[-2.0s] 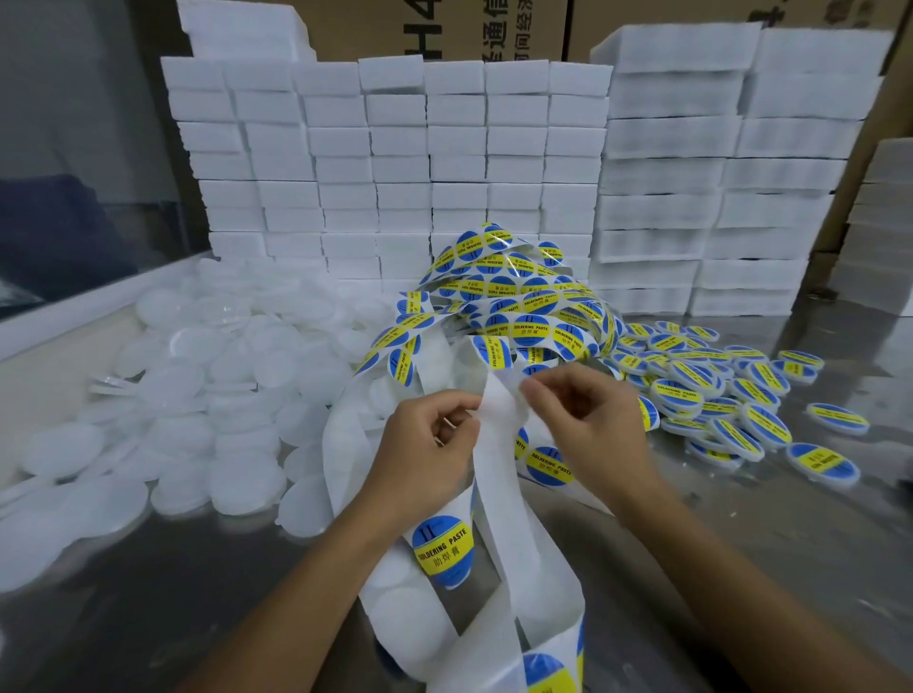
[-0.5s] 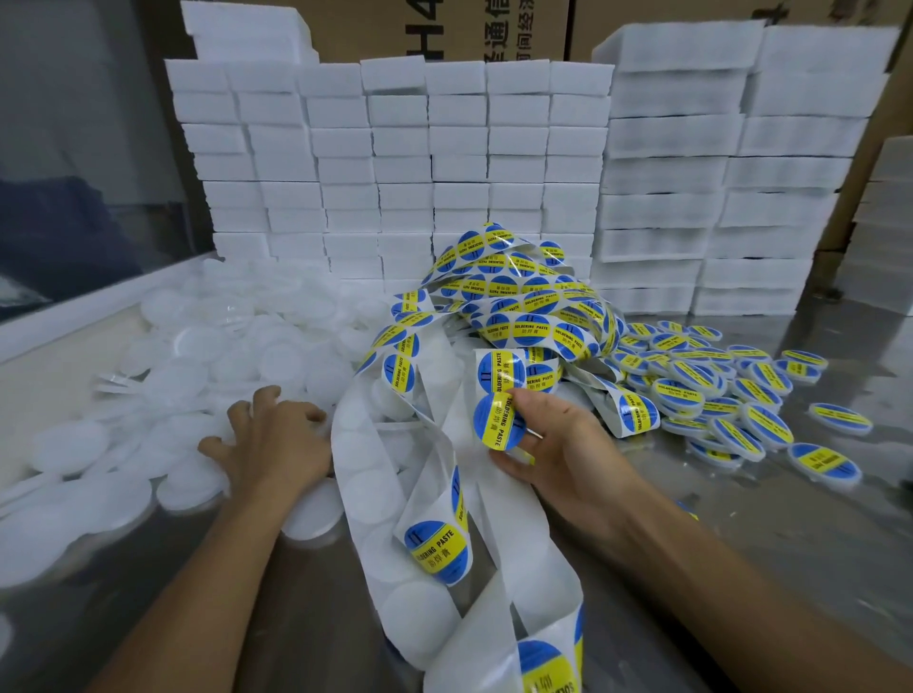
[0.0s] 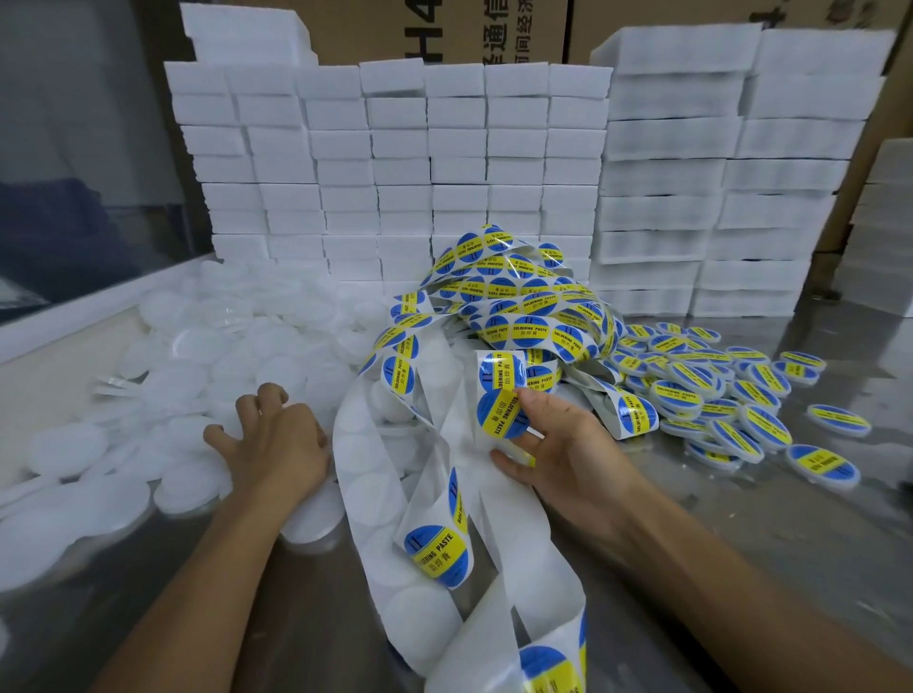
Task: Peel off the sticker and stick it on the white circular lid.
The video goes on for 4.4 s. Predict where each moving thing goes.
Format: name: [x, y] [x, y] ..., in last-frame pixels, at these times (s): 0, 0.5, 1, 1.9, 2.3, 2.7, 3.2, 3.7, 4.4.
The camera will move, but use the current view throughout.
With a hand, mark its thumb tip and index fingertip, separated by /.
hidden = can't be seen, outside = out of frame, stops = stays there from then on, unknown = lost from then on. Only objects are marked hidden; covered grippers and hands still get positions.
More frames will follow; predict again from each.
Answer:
blue and yellow round sticker: [502, 414] [505, 413] [505, 414] [504, 403] [497, 412] [493, 410] [491, 396] [478, 399] [483, 404]
white circular lid: hidden hidden [283, 334] [454, 369] [449, 363] [455, 363] [471, 399] [475, 400] [480, 404]
left hand: [315, 444]/[319, 446] [320, 417]/[316, 421] [292, 371]/[301, 359] [474, 389]/[459, 342] [479, 422]/[442, 339] [464, 388]/[467, 340] [455, 405]/[449, 390] [461, 407]/[450, 392] [474, 410]/[465, 400]
right hand: [515, 398]/[497, 394] [517, 397]/[501, 395] [519, 397]/[501, 395] [508, 395]/[502, 390] [506, 399]/[498, 393] [508, 409]/[507, 400] [514, 395]/[500, 386] [506, 398]/[494, 389] [490, 403]/[497, 392]

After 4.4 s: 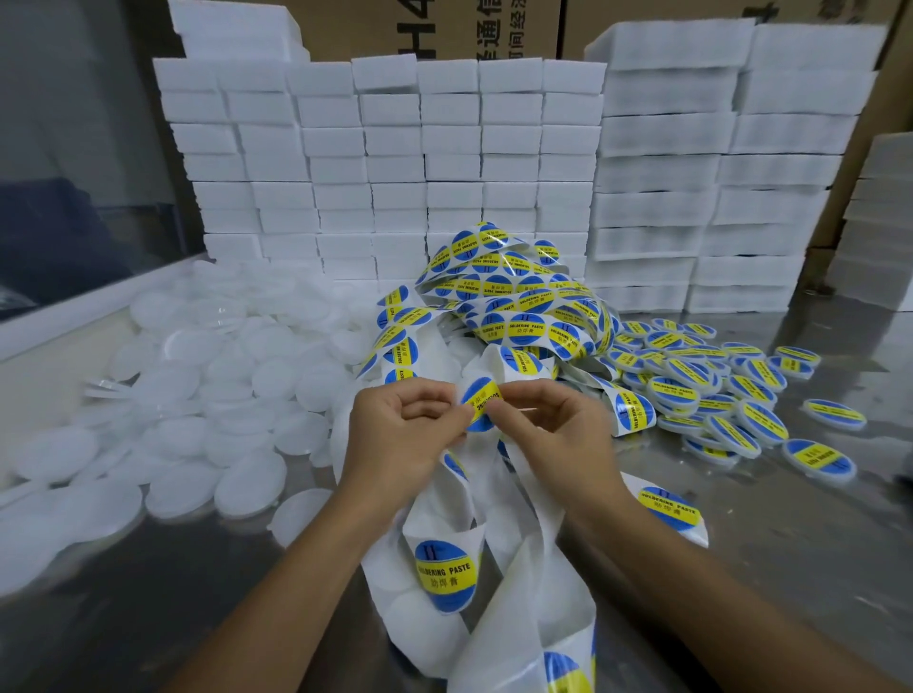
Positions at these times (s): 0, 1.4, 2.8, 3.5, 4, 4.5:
long sticker backing strip: [519, 492] [519, 492] [514, 474] [520, 481] [502, 480] [500, 480]
blue and yellow round sticker: [479, 403] [499, 416] hidden hidden hidden hidden
white circular lid: [476, 403] [498, 416] hidden hidden hidden hidden
blue and yellow round sticker: [521, 361] [521, 361] [521, 361] [521, 361] [521, 361] [489, 389]
left hand: [470, 409]/[461, 398] [488, 417]/[498, 396] [504, 458]/[481, 423] [503, 465]/[500, 467] [477, 427]/[488, 418] [473, 431]/[484, 439]
right hand: [487, 402]/[494, 391] [505, 391]/[508, 421] [651, 360]/[664, 344] [501, 422]/[499, 409] [499, 413]/[498, 394] [502, 415]/[500, 414]

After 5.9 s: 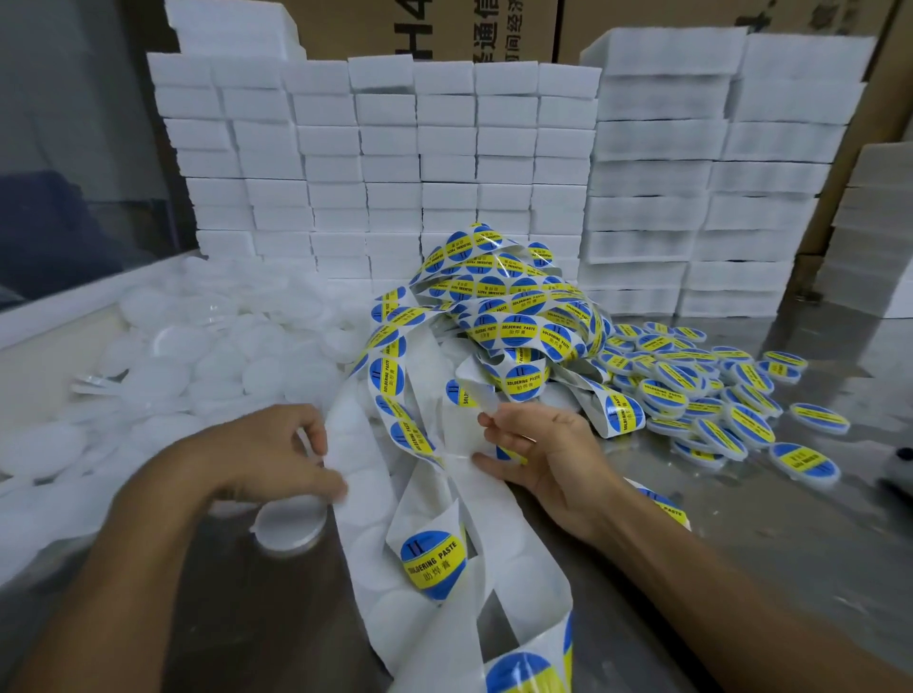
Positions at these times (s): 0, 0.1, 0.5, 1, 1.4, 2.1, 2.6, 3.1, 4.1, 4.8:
blue and yellow round sticker: [462, 396] [469, 400] [471, 403] [483, 405] [488, 386] [505, 372] [489, 383] [467, 398] [480, 405] [481, 418]
white circular lid: [290, 523] [290, 523] [278, 503] [314, 412] [330, 360] [466, 400] [460, 396] [463, 399] [476, 405] [480, 418]
left hand: [341, 496]/[324, 458] [332, 546]/[325, 472] [322, 488]/[325, 442] [315, 429]/[335, 400] [335, 363]/[326, 339] [449, 409]/[435, 391] [445, 407]/[430, 391] [452, 406]/[434, 392] [471, 417]/[457, 391] [467, 430]/[468, 418]
right hand: [484, 418]/[482, 416] [491, 413]/[481, 412] [486, 422]/[483, 404] [495, 402]/[499, 403] [495, 395]/[502, 390] [487, 407]/[506, 376] [508, 392]/[498, 390] [495, 404]/[483, 402] [486, 401]/[495, 404] [494, 408]/[472, 411]

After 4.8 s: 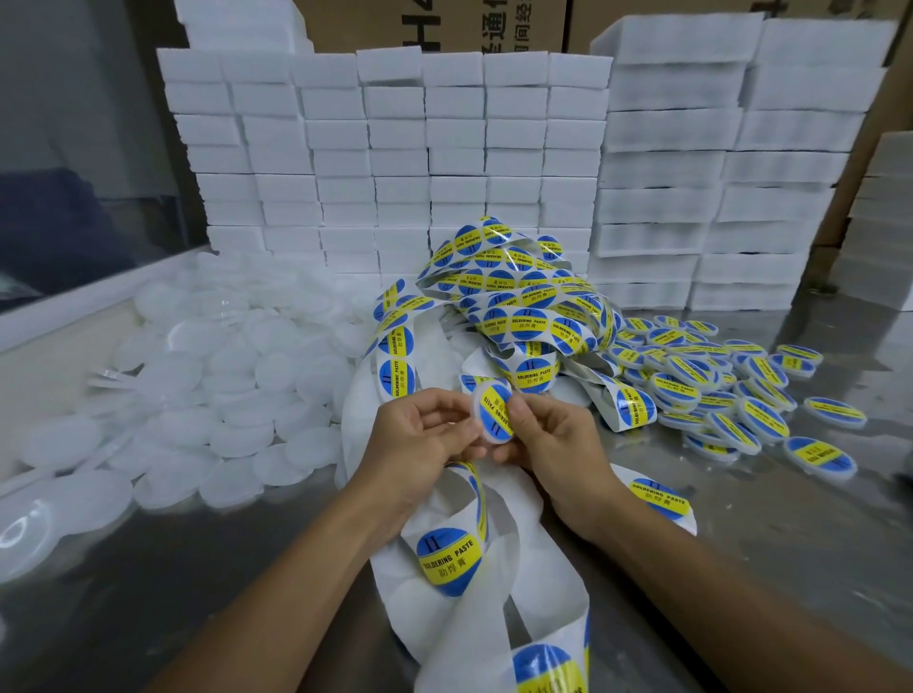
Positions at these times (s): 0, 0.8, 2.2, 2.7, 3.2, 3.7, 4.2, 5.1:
long sticker backing strip: [509, 493] [509, 493] [490, 473] [493, 478] [491, 483] [481, 467] [499, 487] [499, 487]
blue and yellow round sticker: [472, 384] [472, 384] [472, 384] [472, 389] [475, 394] [537, 358] [474, 384] [478, 395]
left hand: [479, 424]/[480, 412] [469, 414]/[478, 410] [463, 435]/[460, 414] [481, 428]/[491, 411] [476, 429]/[482, 437] [467, 442]/[479, 419] [381, 385]/[398, 376] [384, 418]/[373, 429]
right hand: [505, 401]/[483, 405] [482, 415]/[481, 412] [648, 350]/[678, 335] [485, 406]/[480, 397] [488, 409]/[490, 409] [554, 373]/[550, 381] [496, 402]/[482, 399] [490, 418]/[487, 395]

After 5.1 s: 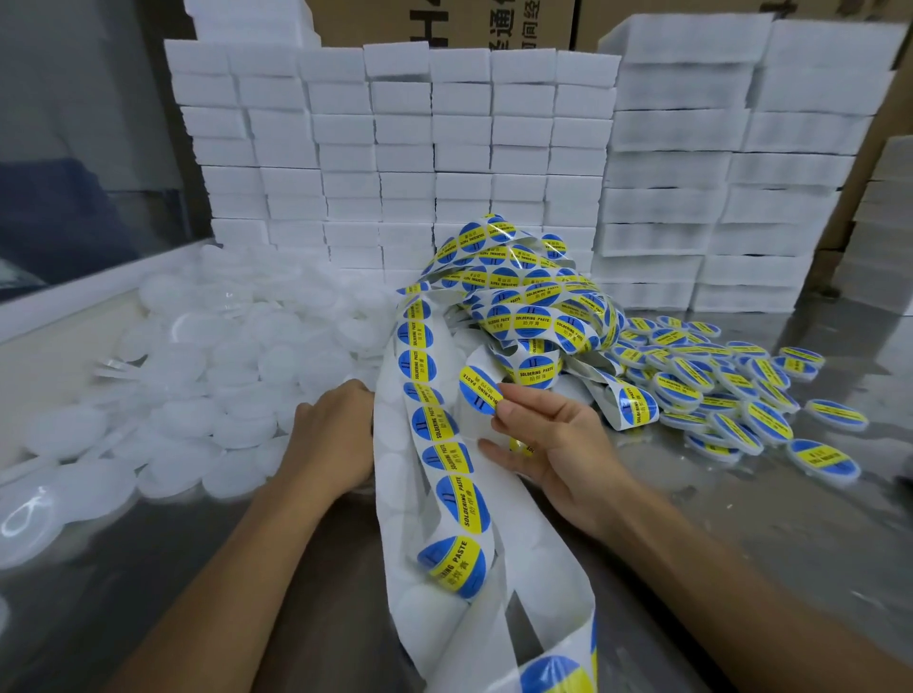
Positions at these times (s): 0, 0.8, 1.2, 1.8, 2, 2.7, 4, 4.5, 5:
long sticker backing strip: [496, 486] [496, 486] [496, 486] [496, 486] [496, 486] [496, 486] [496, 486] [522, 469] [503, 470]
blue and yellow round sticker: [482, 390] [493, 374] [520, 361] [509, 365] [486, 382] [486, 388] [502, 421] [520, 377] hidden
white circular lid: hidden [405, 363] [481, 388] [470, 386] [478, 387] [484, 388] [501, 421] [521, 378] hidden
left hand: [387, 412]/[375, 423] [363, 362]/[393, 332] [465, 395]/[494, 361] [453, 392]/[441, 378] [460, 392]/[447, 379] [468, 396]/[454, 380] [490, 426]/[500, 388] [511, 471]/[493, 439] [473, 458]/[482, 428]
right hand: [493, 414]/[490, 391] [504, 390]/[505, 382] [500, 401]/[522, 366] [527, 373]/[521, 379] [504, 390]/[500, 390] [498, 392]/[498, 397] [497, 391]/[512, 415] [532, 385]/[541, 375] [661, 358]/[659, 351]

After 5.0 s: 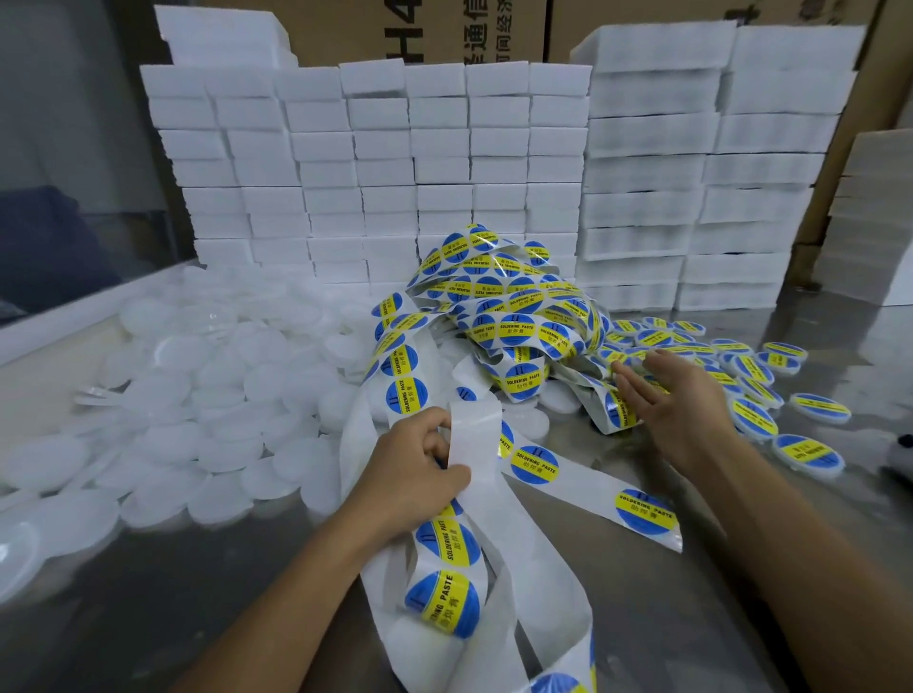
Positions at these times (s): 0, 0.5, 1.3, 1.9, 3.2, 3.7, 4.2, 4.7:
long sticker backing strip: [485, 483] [487, 470] [467, 465] [499, 466] [482, 469] [486, 471] [483, 471] [477, 473]
blue and yellow round sticker: hidden hidden [462, 388] [462, 388] [452, 404] [460, 412] [479, 385] [480, 382]
left hand: [461, 470]/[469, 439] [474, 467]/[481, 381] [458, 388]/[449, 411] [471, 426]/[465, 360] [448, 403]/[450, 409] [456, 411]/[456, 416] [457, 411]/[466, 388] [362, 389]/[382, 377]
right hand: [644, 360]/[643, 353] [493, 390]/[497, 373] [510, 394]/[498, 392] [485, 418]/[485, 378] [485, 429]/[475, 395] [490, 411]/[486, 403] [491, 399]/[491, 402] [497, 391]/[480, 385]

